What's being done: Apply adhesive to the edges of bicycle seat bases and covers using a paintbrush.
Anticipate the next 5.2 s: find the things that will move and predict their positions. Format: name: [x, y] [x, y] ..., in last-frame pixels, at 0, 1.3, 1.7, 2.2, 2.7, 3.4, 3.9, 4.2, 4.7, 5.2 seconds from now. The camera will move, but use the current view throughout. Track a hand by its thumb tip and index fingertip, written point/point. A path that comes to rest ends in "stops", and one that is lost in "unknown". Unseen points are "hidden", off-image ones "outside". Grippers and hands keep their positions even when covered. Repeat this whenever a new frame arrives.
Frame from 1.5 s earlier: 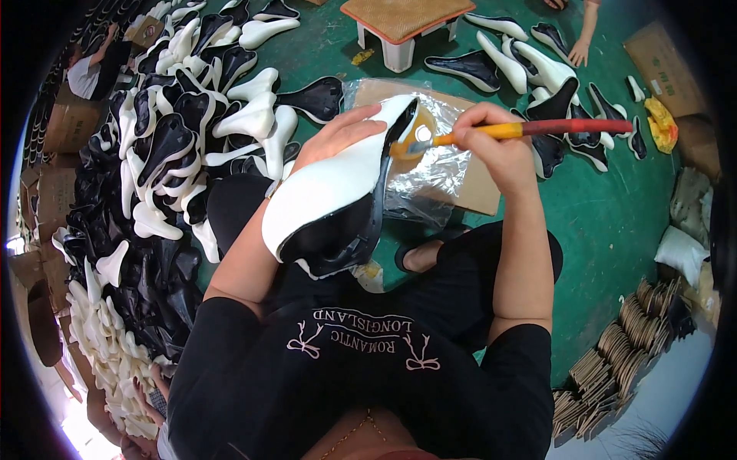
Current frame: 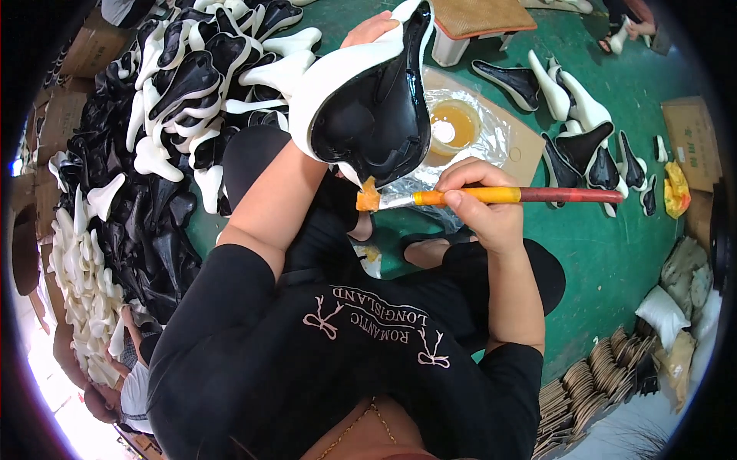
paintbrush with red and yellow handle: [493, 195] [562, 162] [564, 172] [570, 172] [623, 212] [591, 171] [584, 177] [551, 167] [553, 157] [542, 165]
white foam bicycle seat with black base: [366, 101] [362, 80] [405, 102] [401, 84] [594, 65] [556, 53] stops
white foam bicycle seat with black base: [370, 65] [370, 65] [370, 65] [370, 65] [370, 65] [357, 85] outside [256, 12] [369, 163] [381, 155]
left hand: [395, 58]/[398, 26] [316, 74]/[331, 41] [367, 90]/[385, 60] [365, 82]/[379, 48] outside [344, 73]/[347, 57] outside/[339, 1] [232, 10]/[300, 3] [349, 149]/[367, 182] [371, 145]/[386, 160]
right hand: [448, 197]/[446, 190] [523, 135]/[527, 130] [514, 138]/[520, 134] [550, 148]/[555, 149] [624, 197]/[622, 192] [588, 164]/[588, 163] [571, 161]/[574, 157] [514, 147]/[519, 140] [512, 133]/[514, 129] [501, 146]/[505, 140]

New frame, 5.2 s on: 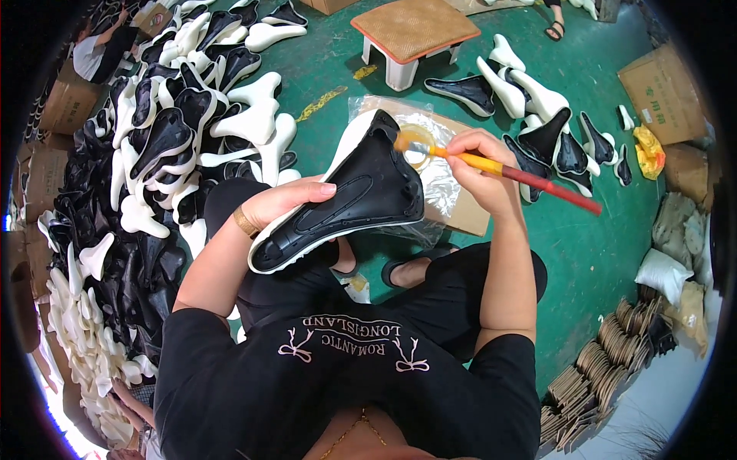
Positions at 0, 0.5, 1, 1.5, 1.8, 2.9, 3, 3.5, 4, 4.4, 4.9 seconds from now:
paintbrush with red and yellow handle: [497, 168] [506, 167] [478, 154] [506, 163] [467, 195] [493, 154] [476, 154] [509, 167] [514, 156] [476, 151] [505, 157]
white foam bicycle seat with black base: [348, 190] [350, 164] [359, 144] [359, 139] [373, 125] [278, 142] [281, 151] [304, 167] [332, 204] [340, 188] [349, 190]
left hand: [335, 183]/[353, 193] [337, 201]/[346, 158] [352, 197]/[343, 136] [355, 196]/[346, 132] [363, 145]/[360, 114] [288, 125]/[313, 106] [298, 125]/[322, 109] [351, 185]/[364, 143] [369, 174]/[382, 140] [369, 160]/[380, 127] [381, 167]/[391, 129]
right hand: [455, 159]/[458, 153] [456, 166]/[458, 164] [439, 149]/[442, 145] [454, 150]/[457, 147] [412, 187]/[415, 180] [446, 149]/[450, 145] [437, 150]/[441, 148] [455, 151]/[461, 147] [464, 144]/[465, 144] [437, 152]/[441, 151] [457, 145]/[461, 144]

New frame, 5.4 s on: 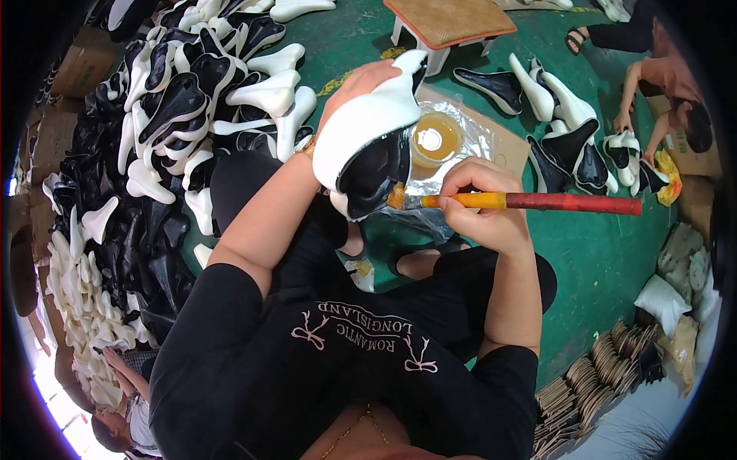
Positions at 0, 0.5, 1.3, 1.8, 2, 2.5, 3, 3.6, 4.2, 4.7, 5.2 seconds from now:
paintbrush with red and yellow handle: [509, 201] [509, 188] [532, 173] [440, 215] [425, 223] [549, 188] [552, 197] [549, 187] [627, 230] [624, 230] [626, 190]
white foam bicycle seat with black base: [368, 140] [353, 114] [327, 60] [345, 71] [355, 73] [373, 94] [395, 111] [393, 109] [471, 64] [585, 85] [585, 85]
left hand: [395, 107]/[400, 72] [366, 77]/[350, 45] [319, 72]/[313, 46] [282, 85]/[294, 50] [287, 88]/[297, 53] [307, 96]/[328, 61] [350, 108]/[376, 79] [345, 108]/[371, 77] [414, 75]/[414, 43] [274, 95]/[272, 87] [278, 182]/[274, 194]
right hand: [449, 202]/[454, 198] [460, 178]/[465, 173] [489, 152]/[494, 148] [429, 194]/[424, 185] [422, 203]/[420, 200] [518, 171]/[525, 162] [509, 162]/[513, 157] [502, 163]/[507, 159] [622, 198]/[625, 192] [628, 203]/[629, 198] [613, 156]/[614, 148]

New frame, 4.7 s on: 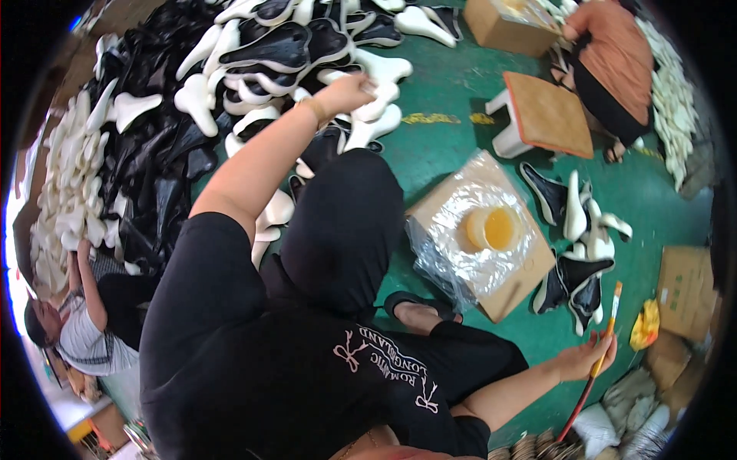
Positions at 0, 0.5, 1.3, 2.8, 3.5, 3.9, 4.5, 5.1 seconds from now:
paintbrush with red and yellow handle: [598, 362] [615, 336] [537, 277] [560, 303] [567, 295] [531, 309] [525, 318] [565, 286]
white foam bicycle seat with black base: hidden [319, 162] [402, 149] [475, 218] [487, 208] [502, 203] [517, 188] [433, 192]
left hand: [382, 104]/[382, 93] [324, 175]/[313, 183] [365, 118]/[407, 155] [439, 250]/[475, 193] [454, 246]/[486, 183] [501, 226]/[501, 173] [525, 184]/[521, 156] [459, 219]/[480, 195]
right hand: [610, 344]/[613, 340] [618, 308]/[621, 302] [515, 249]/[519, 247] [535, 277]/[536, 273] [544, 266]/[546, 264] [503, 277]/[508, 275] [494, 292]/[497, 290] [540, 254]/[543, 253]

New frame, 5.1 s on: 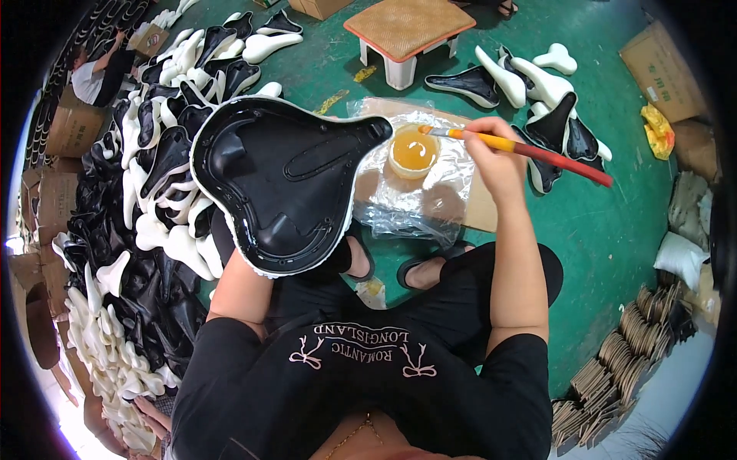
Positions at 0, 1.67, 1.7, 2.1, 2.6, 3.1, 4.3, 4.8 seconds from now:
paintbrush with red and yellow handle: [512, 146] [517, 145] [515, 146] [503, 174] [475, 187] [527, 157] [540, 175] [627, 199]
white foam bicycle seat with black base: [286, 178] [357, 178] [357, 179] [362, 173] [347, 138] [322, 117] [384, 126] [540, 81]
white foam bicycle seat with black base: hidden hidden hidden hidden hidden [292, 203] [292, 203] [268, 250]
left hand: [326, 178]/[330, 145] [369, 150]/[380, 118] [370, 150]/[380, 118] [374, 141]/[387, 108] [343, 103]/[338, 71] [313, 115]/[297, 78] [335, 141]/[335, 104] [358, 44]/[344, 2]
right hand: [461, 138]/[463, 135] [471, 139]/[473, 137] [470, 143]/[471, 140] [452, 179]/[454, 175] [427, 196]/[429, 191] [492, 144]/[495, 139] [506, 150]/[511, 144] [622, 169]/[623, 165]

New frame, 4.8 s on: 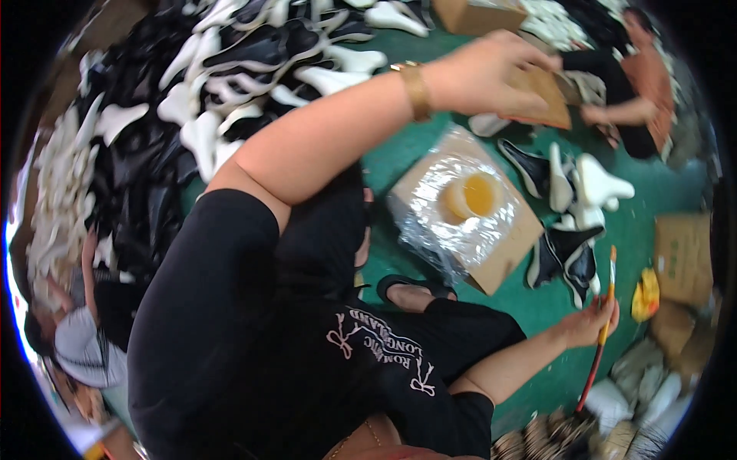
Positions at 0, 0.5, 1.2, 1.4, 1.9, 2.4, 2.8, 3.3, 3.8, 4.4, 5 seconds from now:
paintbrush with red and yellow handle: [603, 328] [615, 271] [584, 266] [534, 256] [541, 270] [526, 232] [546, 250] [549, 253] [560, 246] [532, 247] [556, 249]
white foam bicycle seat with black base: [295, 193] [263, 200] [236, 95] [364, 218] [452, 223] [418, 209] [433, 207] [446, 192] [452, 179] [473, 171] [484, 161]
left hand: [531, 107]/[541, 70] [255, 210]/[243, 217] [259, 147]/[279, 124] [365, 146]/[376, 104] [400, 184]/[446, 225] [402, 179]/[406, 216] [415, 181]/[420, 214] [426, 200]/[438, 174] [424, 203]/[437, 164] [443, 216]/[453, 154] [473, 155]/[469, 136]
right hand: [612, 305]/[614, 303] [614, 251]/[616, 247] [573, 229]/[577, 214] [525, 219]/[519, 184] [542, 227]/[530, 206] [501, 208]/[500, 204] [520, 222]/[519, 218] [518, 231]/[515, 228] [530, 219]/[526, 216] [500, 222]/[497, 217] [528, 217]/[527, 214]

